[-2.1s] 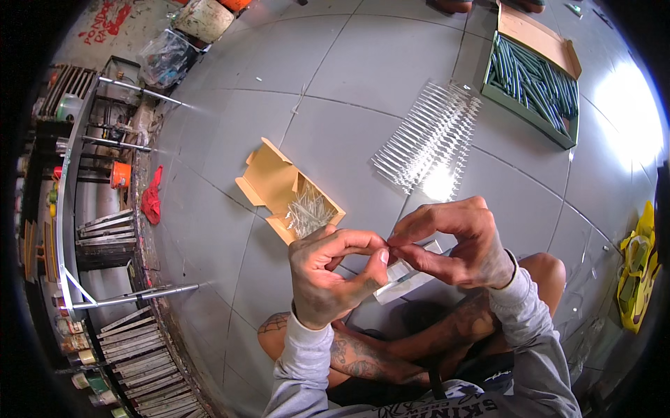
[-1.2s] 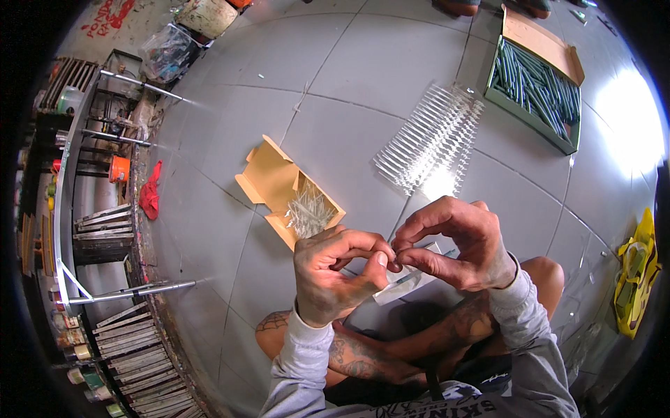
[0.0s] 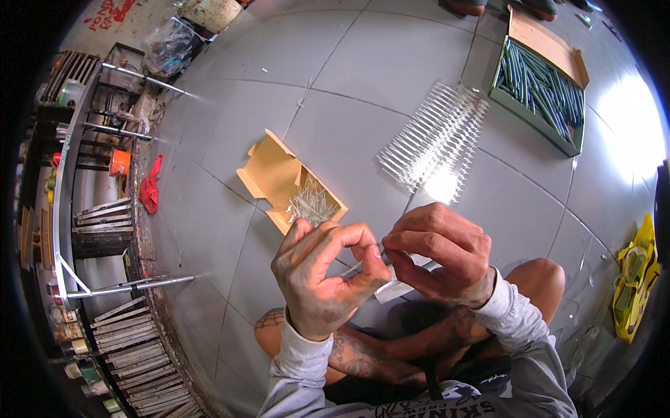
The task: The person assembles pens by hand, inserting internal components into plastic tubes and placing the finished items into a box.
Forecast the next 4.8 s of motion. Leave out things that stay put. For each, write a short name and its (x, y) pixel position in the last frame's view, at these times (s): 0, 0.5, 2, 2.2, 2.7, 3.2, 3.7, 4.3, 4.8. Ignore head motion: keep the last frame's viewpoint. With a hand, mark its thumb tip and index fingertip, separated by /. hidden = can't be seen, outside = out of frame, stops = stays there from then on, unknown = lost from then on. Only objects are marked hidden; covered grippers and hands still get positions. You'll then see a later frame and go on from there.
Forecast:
clear sticker strip with white lettering: (354, 269) (355, 269) (367, 276) (361, 277) (349, 280) (355, 250) (368, 234) (351, 220) (358, 219)
left hand: (379, 249)/(363, 249) (384, 252)/(370, 249) (390, 256)/(387, 247) (387, 265)/(392, 254) (372, 265)/(374, 257) (366, 228)/(349, 222) (394, 240)/(381, 232) (382, 240)/(373, 236) (390, 246)/(382, 239)
right hand: (397, 251)/(396, 242) (405, 259)/(399, 250) (402, 259)/(412, 248) (404, 264)/(411, 254) (393, 265)/(385, 270) (399, 246)/(392, 248) (407, 235)/(400, 230) (399, 251)/(404, 239) (406, 250)/(407, 241)

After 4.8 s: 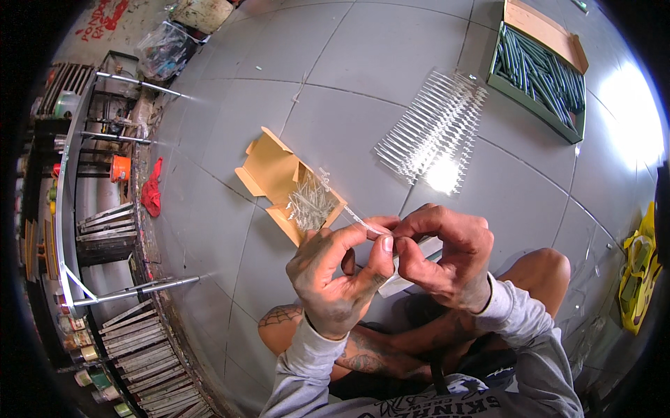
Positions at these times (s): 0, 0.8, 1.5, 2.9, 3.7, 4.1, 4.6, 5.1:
clear sticker strip with white lettering: (353, 214) (345, 216) (364, 224) (350, 218) (352, 222) (368, 237) (348, 230) (334, 214)
left hand: (387, 240)/(378, 234) (377, 240)/(366, 232) (395, 252)/(382, 242) (387, 243)/(375, 238) (387, 245)/(375, 240) (402, 252)/(389, 243) (382, 243)/(373, 240) (330, 220)/(333, 212)

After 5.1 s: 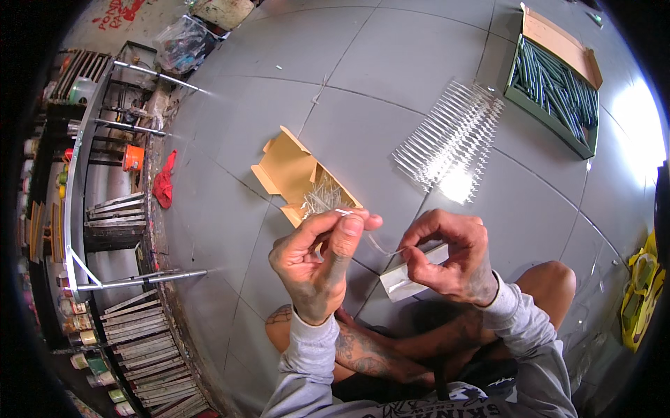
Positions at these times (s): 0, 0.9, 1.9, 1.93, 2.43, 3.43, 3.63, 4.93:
clear sticker strip with white lettering: (354, 216) (394, 248) (395, 216) (397, 215) (417, 221) (414, 218) (406, 220) (399, 266)
left hand: (352, 222)/(354, 214) (394, 262)/(387, 250) (380, 240)/(369, 224) (385, 240)/(379, 228) (395, 240)/(408, 227) (400, 246)/(405, 234) (401, 245)/(401, 237) (380, 273)/(387, 266)
right hand: (409, 259)/(410, 244) (416, 246)/(406, 241) (423, 232)/(423, 213) (424, 232)/(425, 213) (419, 238)/(434, 221) (417, 248)/(424, 233) (418, 254)/(423, 233) (441, 236)/(434, 239)

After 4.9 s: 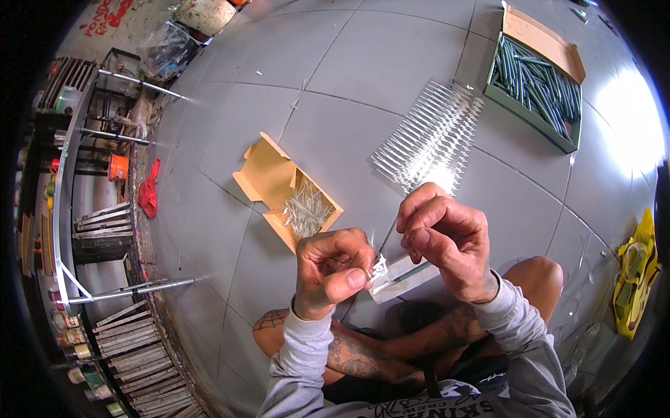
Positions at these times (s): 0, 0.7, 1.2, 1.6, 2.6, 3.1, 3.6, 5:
transparent sticker backing film: (394, 240) (406, 242) (419, 232) (423, 229) (432, 218) (434, 215) (435, 214) (438, 209)
left hand: (358, 276)/(365, 269) (339, 293)/(349, 281) (335, 306)/(337, 292) (333, 311)/(343, 295) (329, 315)/(339, 301) (328, 317)/(337, 302) (327, 321)/(336, 305) (325, 321)/(328, 312)
right hand: (418, 238)/(411, 240) (428, 222)/(418, 230) (441, 210)/(428, 221) (446, 203)/(436, 212) (460, 190)/(448, 201) (461, 188)/(448, 196) (461, 186)/(450, 195) (465, 178)/(455, 189)

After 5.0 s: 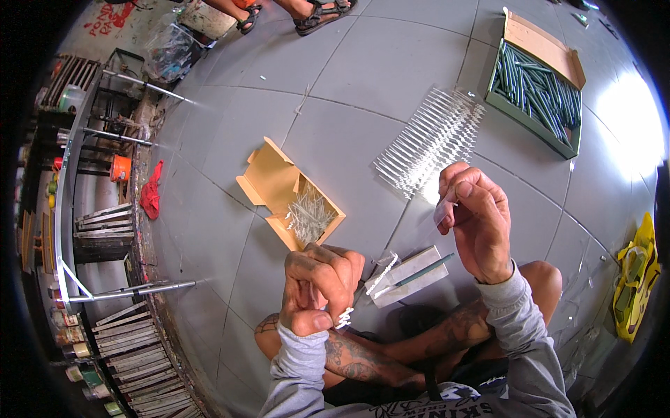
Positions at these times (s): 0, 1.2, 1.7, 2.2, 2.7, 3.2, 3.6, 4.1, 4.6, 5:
clear sticker strip with white lettering: (377, 280) (375, 284) (375, 284) (372, 284) (370, 284) (368, 286) (365, 288) (364, 290) (360, 293) (357, 295)
left hand: (328, 324)/(331, 315) (327, 329)/(329, 318) (327, 328)/(329, 319) (329, 327)/(330, 317) (323, 327)/(324, 317) (322, 328)/(323, 319) (318, 330)/(320, 320) (317, 333)/(322, 321) (313, 336)/(321, 323) (309, 336)/(315, 326)

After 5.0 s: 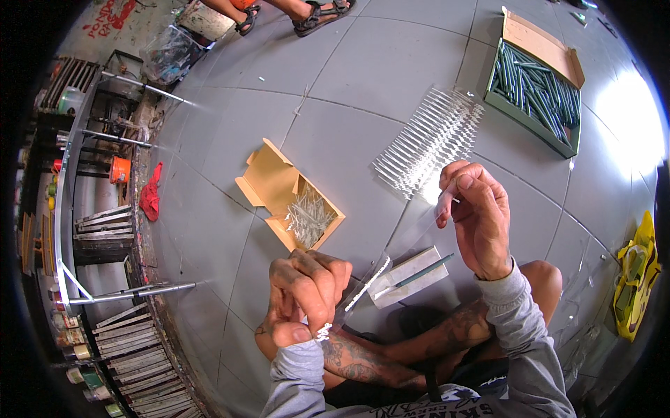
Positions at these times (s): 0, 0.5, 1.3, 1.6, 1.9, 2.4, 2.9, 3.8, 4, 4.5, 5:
clear sticker strip with white lettering: (357, 296) (356, 296) (356, 299) (355, 302) (351, 307) (267, 298) (254, 411) outside outside outside outside
transparent sticker backing film: (432, 218) (432, 220) (431, 220) (433, 219) (447, 202) hidden hidden hidden hidden hidden hidden
left hand: (309, 337)/(315, 327) (308, 339)/(313, 328) (307, 340)/(312, 332) (307, 341)/(311, 333) (304, 341)/(311, 330) (214, 316)/(226, 310) (196, 410)/(209, 415) outside outside outside outside
right hand: (470, 175)/(455, 186) (471, 174)/(456, 186) (471, 173)/(456, 186) (471, 174)/(458, 186) (473, 168)/(459, 182) (508, 209)/(517, 210) outside outside outside outside outside

